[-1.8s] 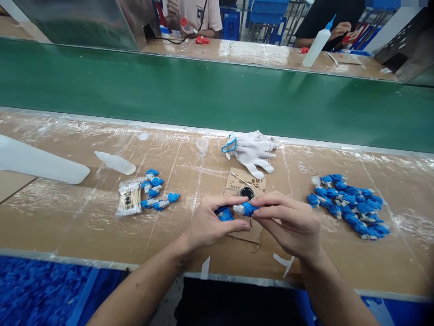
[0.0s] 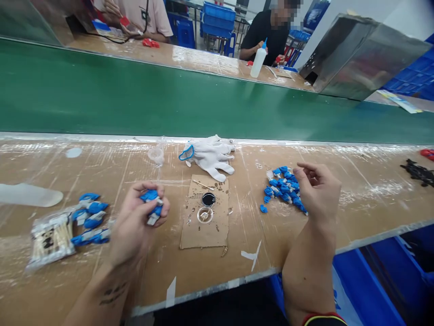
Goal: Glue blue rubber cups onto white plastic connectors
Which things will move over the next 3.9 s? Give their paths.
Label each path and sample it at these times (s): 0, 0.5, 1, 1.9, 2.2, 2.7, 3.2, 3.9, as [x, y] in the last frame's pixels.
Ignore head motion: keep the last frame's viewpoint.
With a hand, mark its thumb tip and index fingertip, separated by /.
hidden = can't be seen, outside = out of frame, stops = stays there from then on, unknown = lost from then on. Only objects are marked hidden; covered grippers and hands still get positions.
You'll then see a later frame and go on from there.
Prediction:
blue and white connector: [154, 212] [174, 203] [167, 198] [198, 213] [198, 214] [185, 207] [181, 206] [184, 208]
blue and white connector: hidden [162, 210] [167, 215] [178, 222] [177, 222] [163, 217] stops
left hand: [163, 198]/[155, 189] [188, 206]/[185, 194] [173, 200]/[177, 184] [202, 218]/[197, 213] [202, 220]/[197, 214] [186, 213]/[183, 206] [184, 211]/[180, 206] [187, 214]/[184, 205]
right hand: [294, 170]/[293, 165] [215, 204]/[212, 205] [206, 220]/[202, 225] [220, 208]/[221, 211] [219, 210]/[221, 211] [215, 220]/[212, 225] [227, 220]/[218, 215] [264, 208]/[260, 209]

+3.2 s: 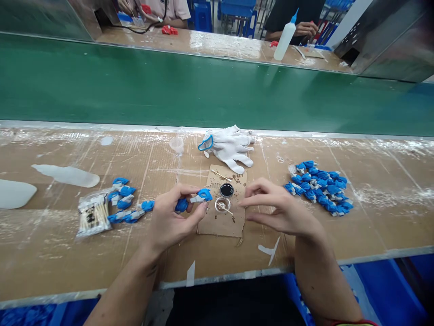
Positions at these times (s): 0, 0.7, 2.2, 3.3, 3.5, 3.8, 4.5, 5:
blue and white connector: [202, 196] [205, 198] [305, 195] [306, 191] hidden hidden hidden hidden
blue and white connector: [182, 206] [184, 207] [170, 205] [184, 197] [186, 191] [191, 188] [208, 194] [206, 192]
blue rubber cup: [283, 204] [280, 204] [313, 196] hidden hidden hidden hidden hidden
left hand: [205, 201]/[201, 195] [207, 204]/[205, 195] [194, 200]/[195, 197] [189, 201]/[193, 197] [191, 193]/[190, 192] [198, 189]/[196, 181] [213, 204]/[205, 191] [209, 198]/[210, 185]
right hand: [247, 214]/[238, 208] [285, 205]/[280, 206] [308, 201]/[314, 199] [302, 191]/[303, 189] [307, 192]/[312, 186] [265, 216]/[257, 212] [236, 208]/[234, 213] [237, 205]/[237, 209]

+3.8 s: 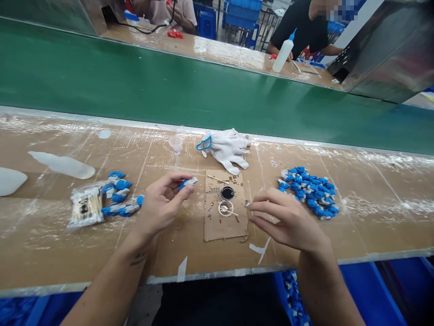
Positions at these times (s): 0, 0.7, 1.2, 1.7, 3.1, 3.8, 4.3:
wooden cotton swab: [229, 211] [222, 206] [226, 205] [228, 205] [227, 207] stops
blue and white connector: [187, 185] [203, 191] [201, 190] [200, 191] [207, 196] [199, 192] [209, 199]
blue rubber cup: [279, 199] [279, 199] hidden hidden hidden [279, 200] [244, 204]
left hand: [194, 186]/[192, 178] [208, 201]/[200, 188] [204, 195]/[206, 183] [205, 196]/[202, 176] [213, 203]/[208, 193] [204, 197]/[201, 185] [218, 212]/[213, 196]
right hand: [256, 214]/[248, 210] [229, 206]/[227, 211] [231, 203]/[231, 207] [236, 204]/[236, 209] [238, 208]/[236, 212] [281, 200]/[276, 200] [242, 207]/[244, 203]

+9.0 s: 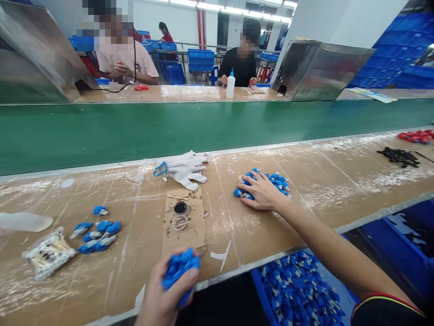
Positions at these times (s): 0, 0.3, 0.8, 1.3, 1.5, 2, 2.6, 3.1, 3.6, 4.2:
pile of blue and white connectors: [263, 186] [271, 188] [271, 196] [275, 202] [276, 200] [278, 205] [305, 286] hidden hidden hidden
handful of blue rubber cups: hidden [224, 212] [216, 195] [213, 191] [211, 197] stops
blue and white connector: hidden hidden hidden hidden hidden hidden hidden hidden [93, 237] [119, 206]
right hand: [241, 199]/[237, 188] [254, 205]/[249, 191] [259, 192]/[255, 184] [269, 185]/[264, 178] [277, 183]/[272, 174] [280, 194]/[273, 183] [332, 252]/[323, 254] [211, 209]/[210, 213] [190, 221]/[188, 218] [178, 219]/[182, 223]

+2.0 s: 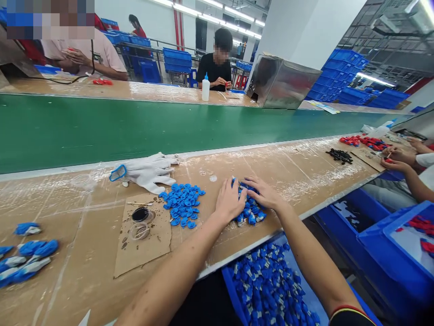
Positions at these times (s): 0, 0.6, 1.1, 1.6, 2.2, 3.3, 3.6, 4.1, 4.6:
wooden cotton swab: [142, 232] [142, 232] [142, 232] [142, 232] [136, 230] [133, 230] [133, 214] [127, 221] [133, 232]
pile of blue and white connectors: [247, 203] [269, 275] hidden hidden hidden hidden hidden hidden hidden
blue and white connector: hidden hidden hidden [12, 266] [51, 220] [95, 219] [115, 226] [119, 229] [114, 227]
left hand: [244, 190]/[237, 180] outside/[297, 303] outside [44, 269]/[54, 252] [55, 227]/[56, 217] [106, 222]/[102, 209] [120, 230]/[114, 221] [126, 232]/[122, 222] [120, 232]/[115, 221]
right hand: [248, 192]/[243, 182] [288, 239]/[282, 243] [174, 213]/[174, 217] [151, 228]/[150, 225] [135, 227]/[141, 231] [138, 223]/[139, 228] [144, 207]/[140, 210] [130, 217]/[129, 221] [140, 226]/[139, 230]

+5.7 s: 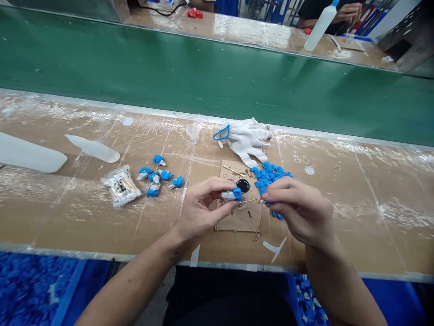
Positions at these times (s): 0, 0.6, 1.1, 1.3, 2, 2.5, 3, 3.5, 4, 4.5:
blue and white connector: [232, 195] [240, 200] [246, 217] [247, 215] [339, 187] [332, 203] [325, 191] [334, 196] [321, 200] [321, 200]
blue rubber cup: [264, 194] [246, 200] [250, 220] [250, 217] [345, 187] [338, 204] [325, 191] [336, 197] [320, 200] [320, 200]
blue and white connector: hidden hidden hidden hidden [164, 175] [164, 175] [161, 173] [164, 168] [167, 168] [203, 176]
left hand: [239, 203]/[240, 189] [244, 213]/[248, 194] [243, 224]/[251, 220] [242, 221]/[252, 221] [174, 166]/[168, 158] [176, 165]/[167, 156] [170, 164]/[168, 163] [172, 165]/[168, 161] [173, 164]/[169, 163] [211, 181]/[209, 169]
right hand: [270, 202]/[266, 203] [248, 208]/[244, 206] [242, 231]/[247, 200] [241, 229]/[239, 206] [328, 191]/[334, 178] [322, 219]/[327, 194] [314, 193]/[314, 189] [322, 198]/[324, 192] [324, 191]/[328, 175] [256, 202]/[253, 202]

